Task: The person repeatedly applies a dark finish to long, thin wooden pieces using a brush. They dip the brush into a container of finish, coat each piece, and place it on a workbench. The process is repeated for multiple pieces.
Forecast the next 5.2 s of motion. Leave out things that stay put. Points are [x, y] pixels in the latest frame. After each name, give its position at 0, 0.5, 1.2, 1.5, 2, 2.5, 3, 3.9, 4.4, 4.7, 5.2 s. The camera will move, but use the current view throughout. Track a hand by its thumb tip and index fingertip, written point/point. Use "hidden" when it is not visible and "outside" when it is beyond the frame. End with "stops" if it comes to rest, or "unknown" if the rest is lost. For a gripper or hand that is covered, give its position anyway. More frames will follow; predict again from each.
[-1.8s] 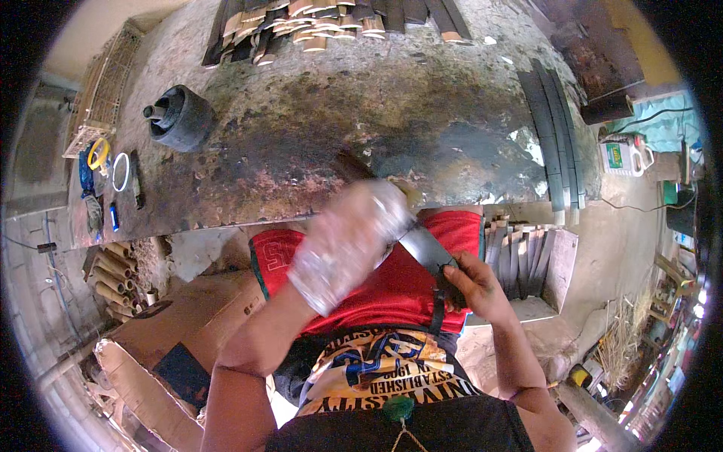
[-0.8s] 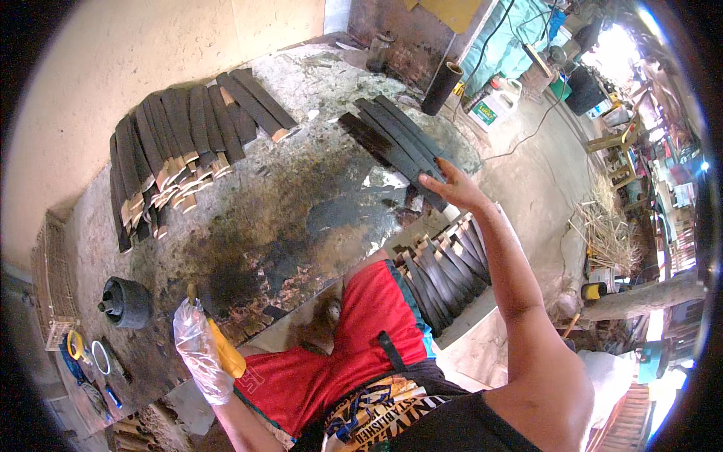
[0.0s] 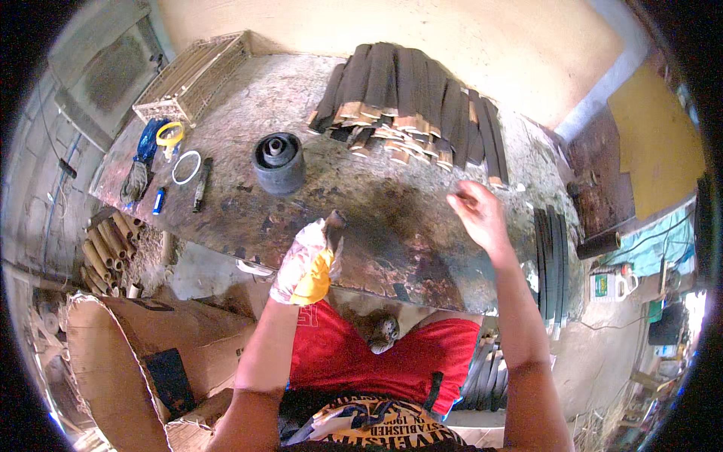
yellow sponge with stained tip: [320, 266] [323, 266] [325, 265] [323, 263] [322, 263] [315, 263] [326, 242] [331, 267] [299, 277] [302, 275] [317, 282]
small paintbrush: [276, 147] [273, 150] [279, 161] [282, 152] [297, 139] [306, 131] [376, 172] [337, 132] [274, 148] stops
long dark wooden strip: hidden hidden hidden hidden hidden hidden hidden hidden hidden [419, 90] [438, 140]
left hand: [319, 230]/[331, 232] [325, 229]/[334, 229] [322, 231]/[332, 224] [316, 233]/[333, 222] [321, 235]/[332, 229] [317, 224]/[326, 229] [314, 197]/[331, 196] [318, 220]/[334, 223] [286, 233]/[306, 240] [291, 233]/[310, 246] [312, 242]/[324, 244]
right hand: [450, 199]/[457, 188] [278, 158]/[277, 136] [305, 176]/[291, 158] [300, 163]/[298, 144] [312, 124]/[322, 127] [336, 115]/[344, 119] [417, 166]/[416, 172] [362, 129]/[368, 113] [290, 164]/[298, 130] [402, 122]/[430, 115] [475, 195]/[469, 193]

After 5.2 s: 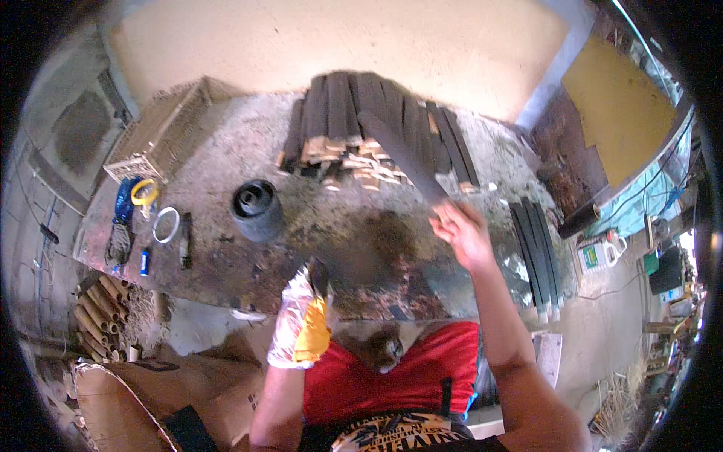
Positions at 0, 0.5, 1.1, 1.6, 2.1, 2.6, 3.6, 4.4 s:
yellow sponge with stained tip: [315, 319] [384, 334] [346, 290] [460, 329] [378, 304] [347, 275] [331, 262] [314, 297]
long dark wooden strip: [404, 160] [415, 302] [418, 309] [417, 300] [431, 315] [419, 302] [421, 299] [546, 256]
left hand: [302, 282]/[314, 282] [392, 307]/[399, 300] [362, 248]/[365, 245] [446, 346]/[452, 339] [403, 259]/[408, 255] [365, 233]/[370, 231] [338, 222]/[343, 213] [312, 270]/[311, 254]
right hand: [450, 206]/[443, 204] [465, 351]/[452, 346] [464, 354]/[454, 356] [456, 369]/[454, 358] [458, 364]/[456, 357] [458, 365]/[458, 354] [470, 352]/[457, 352] [564, 314]/[558, 312]

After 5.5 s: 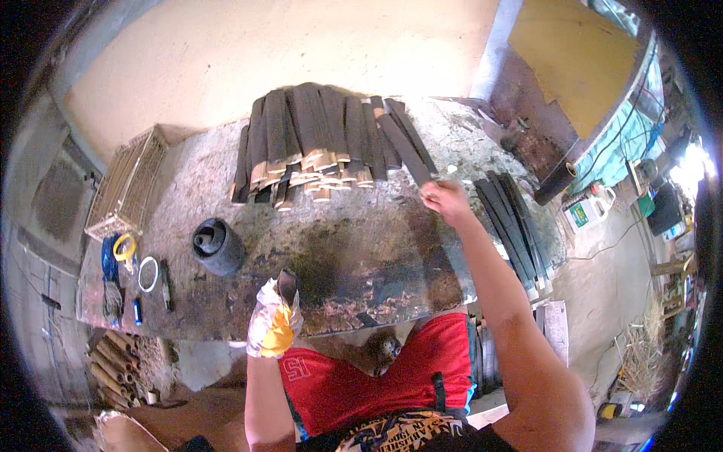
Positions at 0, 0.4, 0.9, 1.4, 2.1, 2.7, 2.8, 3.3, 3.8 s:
yellow sponge with stained tip: [280, 320] [289, 325] [424, 349] [278, 302] [293, 311] [364, 285] [333, 266] [434, 342] [279, 295]
long dark wooden strip: [407, 151] [410, 263] [367, 311] [372, 311] [376, 314] [373, 312] [378, 316] [361, 305] [376, 303]
left hand: [268, 282]/[286, 294] [282, 299]/[288, 288] [413, 365]/[413, 351] [282, 258]/[283, 254] [296, 264]/[299, 262] [355, 300]/[357, 289] [325, 280]/[331, 270] [420, 356]/[415, 355] [277, 259]/[277, 246]
right hand: [427, 185]/[426, 187] [477, 314]/[469, 311] [435, 346]/[424, 353] [432, 346]/[421, 352] [422, 362]/[425, 350] [428, 362]/[431, 348] [426, 362]/[431, 350] [442, 344]/[432, 349] [444, 342]/[436, 343]

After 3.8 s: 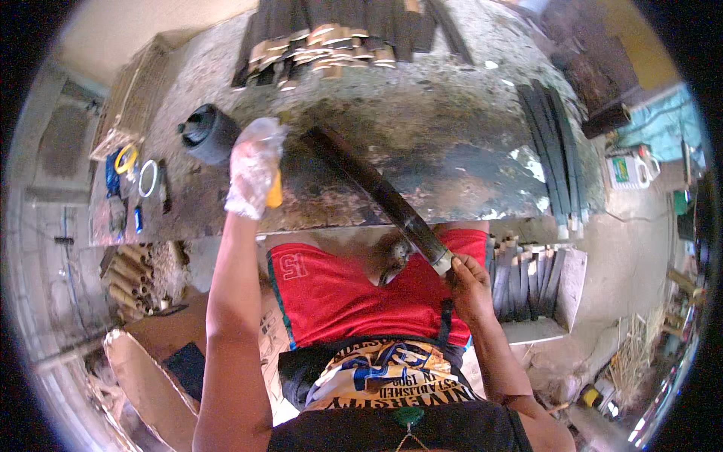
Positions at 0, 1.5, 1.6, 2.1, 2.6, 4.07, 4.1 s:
yellow sponge with stained tip: [276, 183] [269, 212] [261, 221] [241, 220] [233, 227] [260, 199] [257, 200]
small paintbrush: [189, 127] [189, 127] [189, 127] [197, 137] [212, 107] [270, 126] [263, 122]
left hand: [275, 143]/[277, 129] [249, 177]/[261, 173] [242, 186]/[253, 180] [223, 198]/[229, 188] [214, 208]/[218, 203] [239, 167]/[247, 164] [237, 169]/[245, 165]
right hand: [457, 260]/[447, 258] [249, 115]/[244, 89] [216, 125]/[208, 99] [225, 135]/[206, 128] [220, 95]/[229, 91] [293, 98]/[297, 97] [285, 94]/[288, 92]

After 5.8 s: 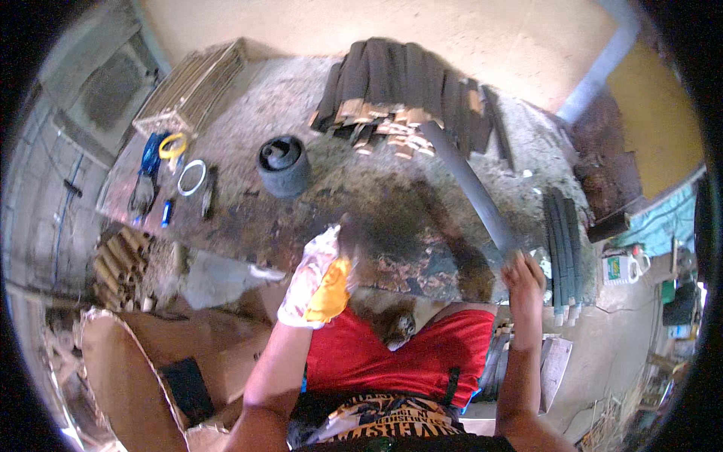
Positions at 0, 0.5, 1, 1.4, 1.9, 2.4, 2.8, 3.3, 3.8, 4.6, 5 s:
yellow sponge with stained tip: [334, 280] [418, 346] [362, 291] [396, 317] [348, 257] [453, 286] [359, 259] [398, 234] [345, 256] [324, 255] [338, 261]
long dark wooden strip: [471, 192] [415, 272] [413, 284] [420, 292] [417, 283] [413, 273] [421, 285] [417, 283] [482, 253] [575, 253] [577, 250]
left hand: [322, 235]/[338, 251] [439, 323]/[446, 308] [389, 249]/[393, 241] [415, 279]/[425, 272] [372, 214]/[372, 209] [449, 304]/[447, 300] [384, 222]/[391, 215] [386, 242]/[390, 236] [352, 232]/[347, 204] [324, 234]/[323, 210] [333, 246]/[332, 220]
right hand: [519, 256]/[514, 251] [473, 330]/[461, 327] [469, 339]/[464, 346] [460, 351]/[458, 345] [458, 349]/[462, 340] [463, 352]/[467, 339] [469, 344]/[466, 337] [471, 337]/[462, 341] [518, 336]/[511, 328] [580, 306]/[575, 310] [519, 182]/[525, 183]

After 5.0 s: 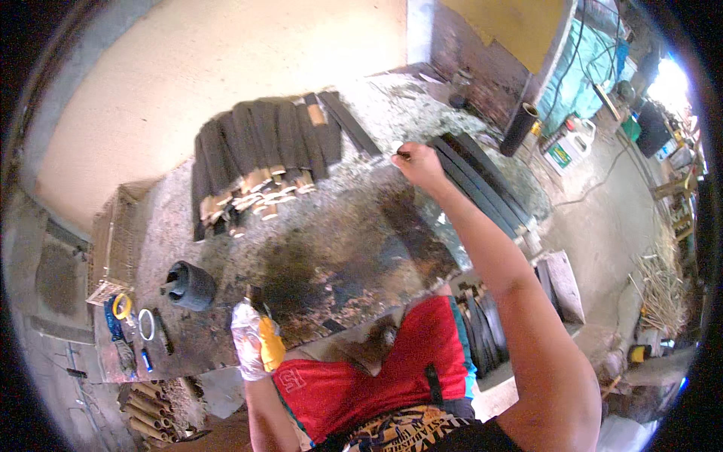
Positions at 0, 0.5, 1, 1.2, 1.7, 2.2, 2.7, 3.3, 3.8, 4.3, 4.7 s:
yellow sponge with stained tip: [268, 337] [271, 335] [278, 349] [339, 385] [266, 355] [319, 311] [383, 339] [385, 346] [268, 347] [262, 362] [269, 361]
long dark wooden strip: [350, 124] [349, 124] [344, 317] [343, 341] [337, 337] [345, 336] [337, 329] [345, 329] [372, 298] [332, 264] [326, 265]
left hand: [252, 330]/[247, 306] [253, 320]/[259, 313] [271, 327]/[272, 312] [341, 356]/[345, 340] [263, 315]/[262, 310] [313, 337]/[316, 322] [370, 351]/[370, 347] [370, 360]/[371, 350] [249, 310]/[248, 299] [244, 331]/[236, 318] [253, 330]/[246, 319]
right hand: [394, 159]/[403, 154] [376, 154]/[380, 152] [420, 324]/[411, 320] [420, 344]/[411, 344] [415, 345]/[407, 347] [409, 362]/[405, 352] [412, 362]/[408, 351] [414, 358]/[409, 351] [442, 290]/[440, 282] [281, 226]/[303, 212] [367, 285]/[376, 259]

